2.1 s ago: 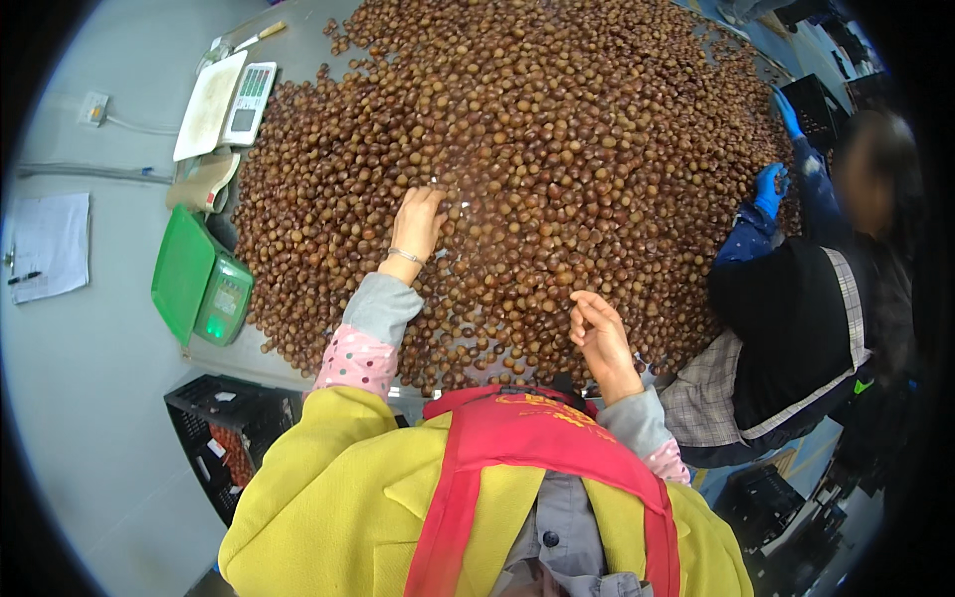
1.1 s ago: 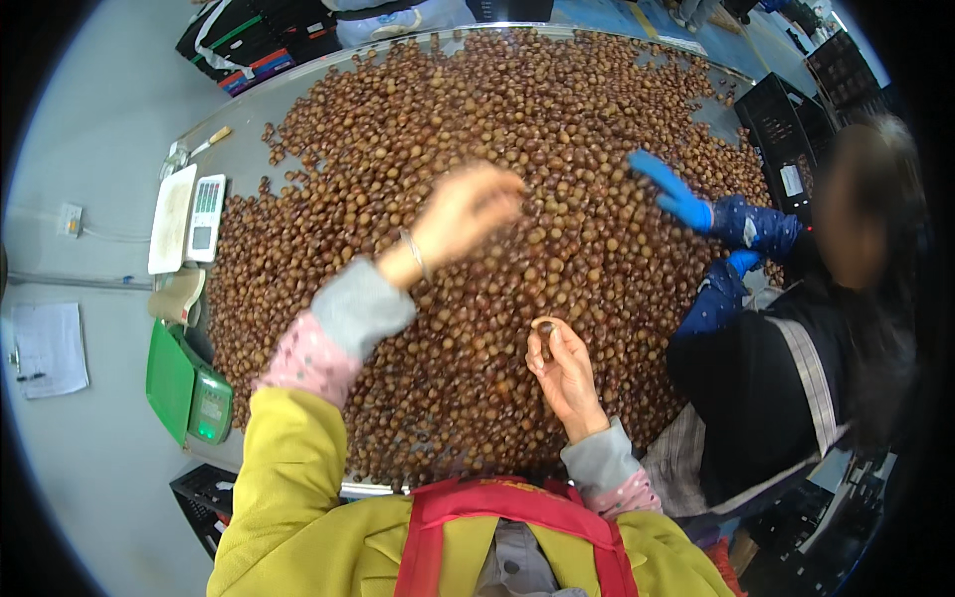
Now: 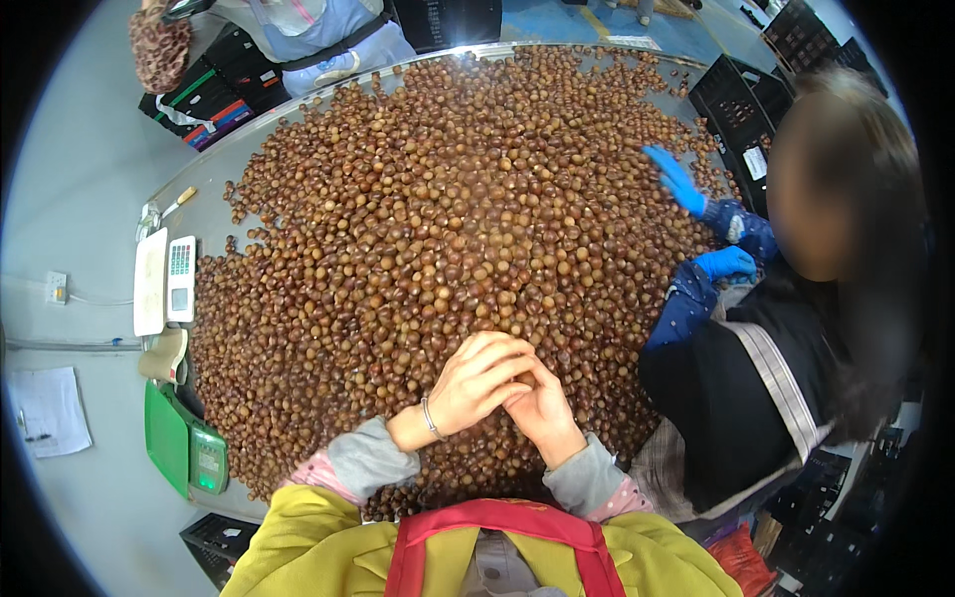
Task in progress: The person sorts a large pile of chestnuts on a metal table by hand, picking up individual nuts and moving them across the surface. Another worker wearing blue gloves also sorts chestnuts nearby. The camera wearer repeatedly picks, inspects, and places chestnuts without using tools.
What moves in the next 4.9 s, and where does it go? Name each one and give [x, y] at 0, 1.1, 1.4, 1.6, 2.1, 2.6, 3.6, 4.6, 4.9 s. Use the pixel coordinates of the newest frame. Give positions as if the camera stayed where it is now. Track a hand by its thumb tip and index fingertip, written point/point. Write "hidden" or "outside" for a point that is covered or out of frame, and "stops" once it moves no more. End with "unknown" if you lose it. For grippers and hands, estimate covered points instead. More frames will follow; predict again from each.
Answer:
handful of brown chestnuts: [521, 381] [480, 504] [476, 502] [478, 500] [469, 500] [471, 495] [499, 447] [478, 433] [485, 432]
left hand: [528, 381]/[530, 358] [469, 500]/[469, 492] [467, 501]/[468, 497] [467, 500]/[468, 493] [461, 497]/[461, 489] [464, 494]/[463, 484] [397, 329]/[396, 321] [345, 255]/[343, 244] [368, 245]/[357, 241]
right hand: [534, 348]/[513, 344] [480, 498]/[469, 482] [480, 498]/[468, 488] [479, 495]/[469, 490] [471, 498]/[460, 496] [471, 490]/[461, 490] [498, 433]/[481, 432] [480, 416]/[462, 412] [490, 414]/[471, 412]

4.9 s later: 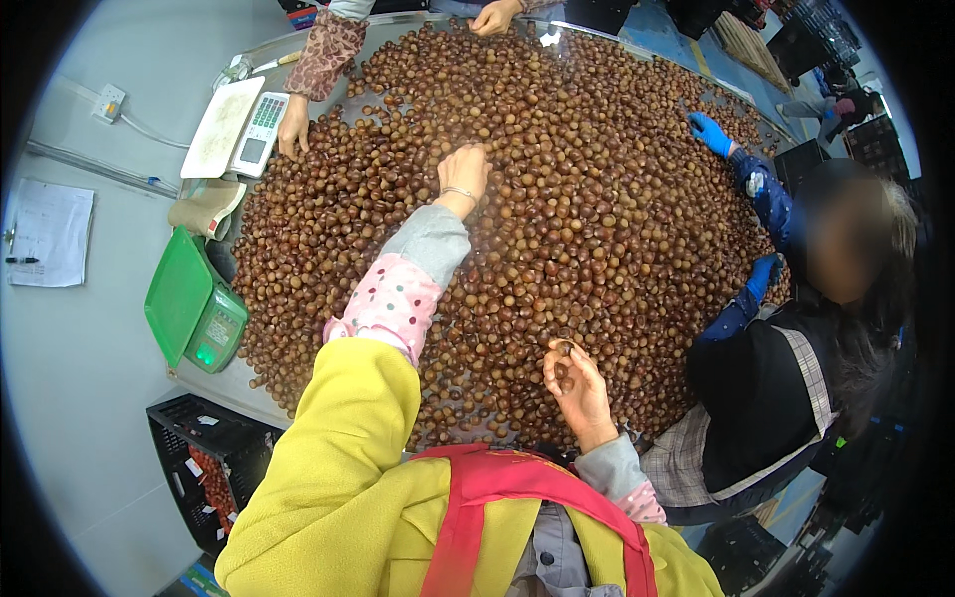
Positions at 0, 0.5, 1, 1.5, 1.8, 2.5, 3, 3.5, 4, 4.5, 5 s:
handful of brown chestnuts: [563, 366] [583, 377] [579, 365] [612, 371] [683, 377] [622, 407] [618, 399] [622, 402] [668, 408] [658, 414] [617, 428]
round brown chestnut: hidden hidden hidden hidden hidden hidden hidden hidden hidden [472, 190] [591, 374]
left hand: [492, 162]/[481, 155] [609, 361]/[605, 335] [538, 185]/[546, 169] [423, 238]/[431, 215] [375, 243]/[369, 222] [579, 214]/[576, 188] [504, 273]/[506, 257] [445, 206]/[450, 196] [469, 196]/[473, 179] [485, 197]/[488, 188] [588, 382]/[598, 359]
right hand: [575, 349]/[554, 344] [604, 340]/[591, 330] [599, 346]/[577, 346] [629, 353]/[608, 352] [692, 362]/[673, 363] [639, 390]/[619, 396] [637, 383]/[618, 386] [643, 389]/[625, 384] [687, 403]/[678, 383] [675, 409]/[673, 385] [636, 414]/[620, 405]

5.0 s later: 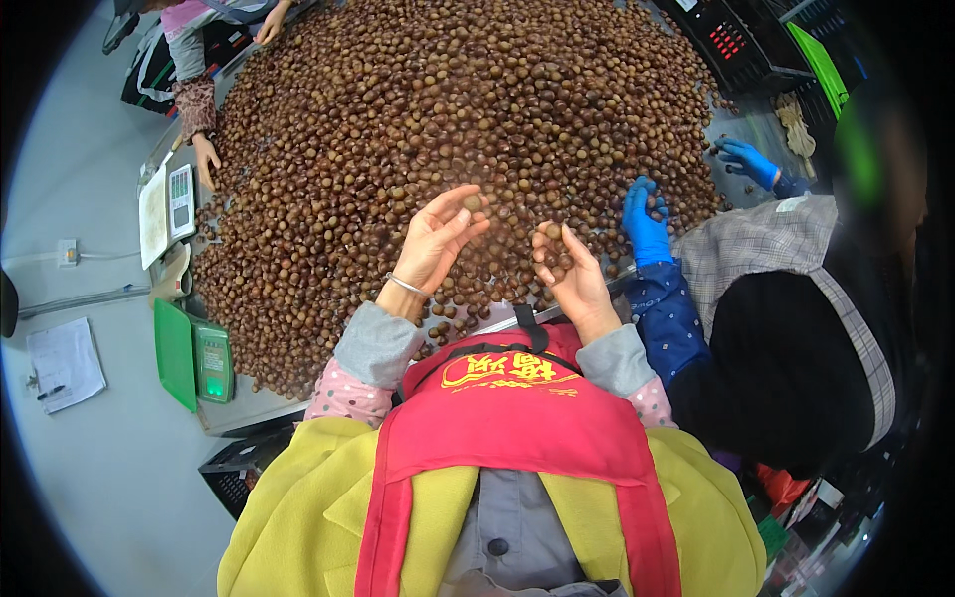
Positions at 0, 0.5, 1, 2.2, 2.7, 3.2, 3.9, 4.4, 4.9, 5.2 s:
handful of brown chestnuts: [555, 251] [568, 266] [569, 286] [568, 281] [564, 274] [561, 282] [553, 292] stops
left hand: [468, 210]/[475, 188] [525, 250]/[528, 222] [406, 230]/[395, 221] [506, 166]/[505, 162] [547, 244]/[538, 222] [412, 244]/[410, 221] [299, 218]/[297, 204] [308, 213]/[302, 199] [384, 219]/[382, 206] [552, 292]/[559, 256]
right hand: [566, 227]/[543, 226] [581, 244]/[565, 245] [585, 256]/[577, 275] [571, 249]/[572, 270] [575, 244]/[557, 250] [574, 255]/[551, 252] [567, 262]/[543, 266] [571, 263]/[547, 266] [559, 259]/[537, 264] [572, 258]/[552, 254]

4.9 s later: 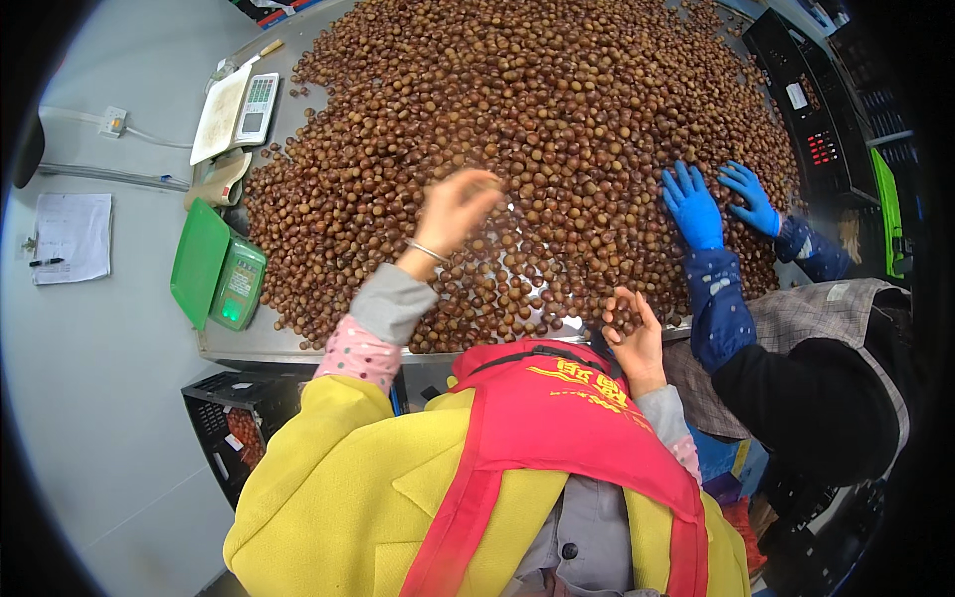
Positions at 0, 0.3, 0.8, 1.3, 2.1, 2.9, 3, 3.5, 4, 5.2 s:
handful of brown chestnuts: [622, 318] [626, 316] [634, 313] [624, 315] [571, 294] [597, 300] [597, 301] [589, 305] [578, 307] [592, 300]
round brown chestnut: hidden hidden hidden hidden hidden hidden hidden [401, 213] [464, 218] hidden
left hand: [499, 199]/[499, 186] [637, 320]/[655, 290] [403, 171]/[412, 162] [399, 182]/[399, 164] [548, 263]/[558, 240] [369, 187]/[375, 180] [378, 206]/[381, 196] [407, 213]/[405, 205] [451, 218]/[463, 207] [447, 196]/[436, 180]
right hand: [640, 293]/[618, 291] [646, 295]/[631, 287] [655, 296]/[641, 294] [645, 292]/[626, 300] [588, 255]/[552, 263] [610, 269]/[590, 276] [608, 270]/[590, 279] [602, 269]/[584, 285] [588, 273]/[566, 279] [609, 271]/[589, 266]

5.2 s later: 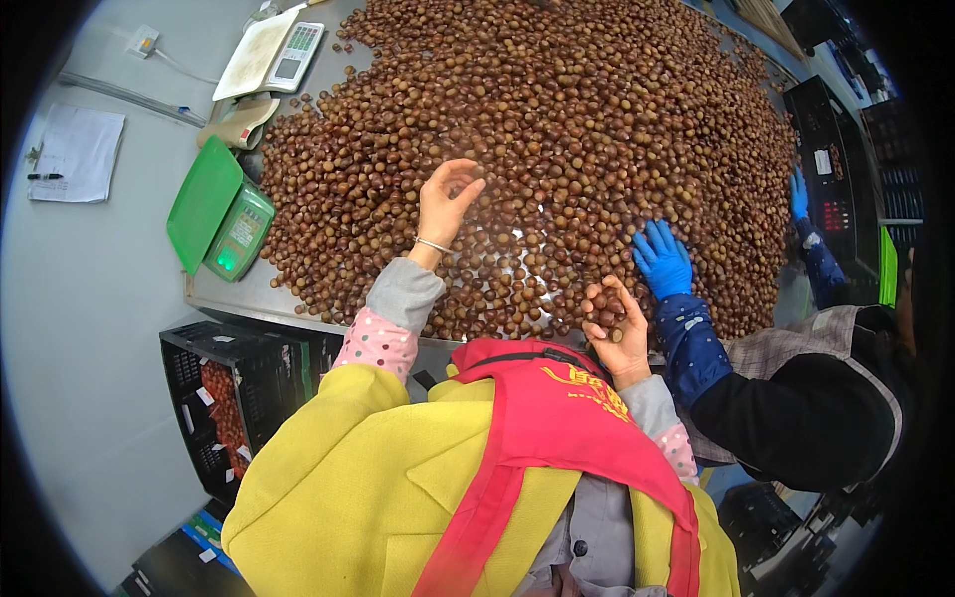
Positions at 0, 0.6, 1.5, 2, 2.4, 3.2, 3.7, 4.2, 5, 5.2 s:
handful of brown chestnuts: [604, 312] [599, 311] [588, 305] [581, 311] [577, 310] [572, 314] [575, 323] [572, 322] [588, 311] [584, 310]
left hand: [481, 183]/[473, 165] [516, 199]/[518, 175] [546, 225]/[562, 221] [551, 240]/[566, 239] [565, 263]/[574, 251] [571, 283]/[581, 274] [573, 297]/[579, 284] [571, 294]/[575, 283] [464, 207]/[463, 196] [483, 202]/[480, 195]
right hand: [625, 288]/[608, 279] [612, 293]/[603, 283] [594, 276]/[582, 271] [586, 283]/[575, 277] [583, 283]/[570, 279] [581, 285]/[565, 292] [580, 292]/[565, 304] [579, 289]/[562, 303] [598, 279]/[572, 277] [596, 279]/[570, 279]

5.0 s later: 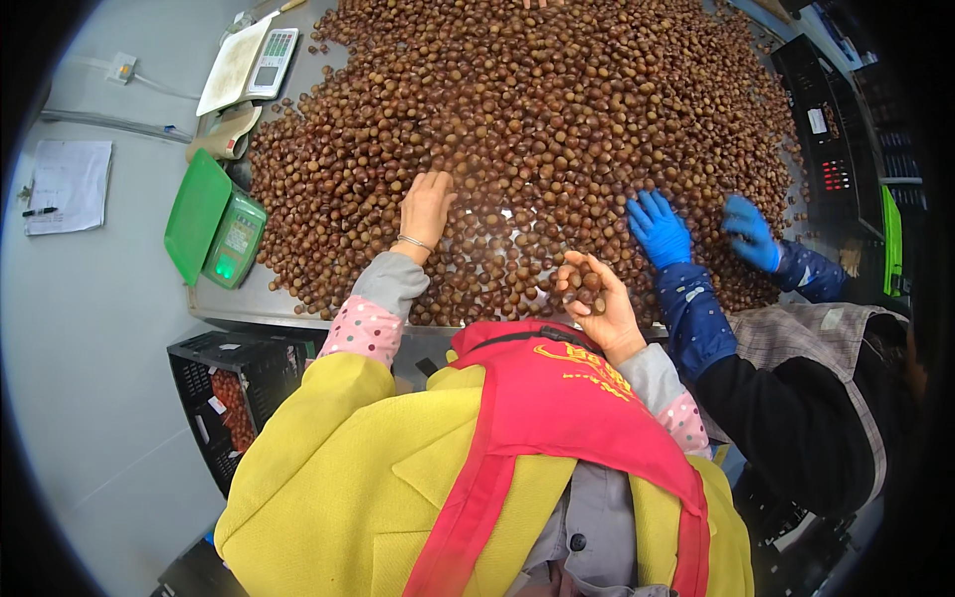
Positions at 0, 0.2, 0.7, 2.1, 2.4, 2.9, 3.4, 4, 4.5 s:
handful of brown chestnuts: [583, 288] [579, 287] [584, 283] [868, 166] hidden hidden hidden hidden hidden
left hand: [451, 192]/[449, 182] [470, 185]/[466, 179] [568, 250]/[565, 230] [506, 204]/[504, 210] [529, 215]/[526, 218] [510, 223]/[513, 220] [510, 217]/[512, 215] [607, 274]/[626, 258] [554, 256]/[565, 243]
right hand: [592, 255]/[565, 255] [590, 255]/[562, 257] [598, 254]/[574, 252] [883, 184]/[876, 167] [839, 171]/[832, 161] [767, 186]/[750, 173] [668, 292]/[661, 287] [623, 336]/[633, 318] [608, 315]/[615, 304]

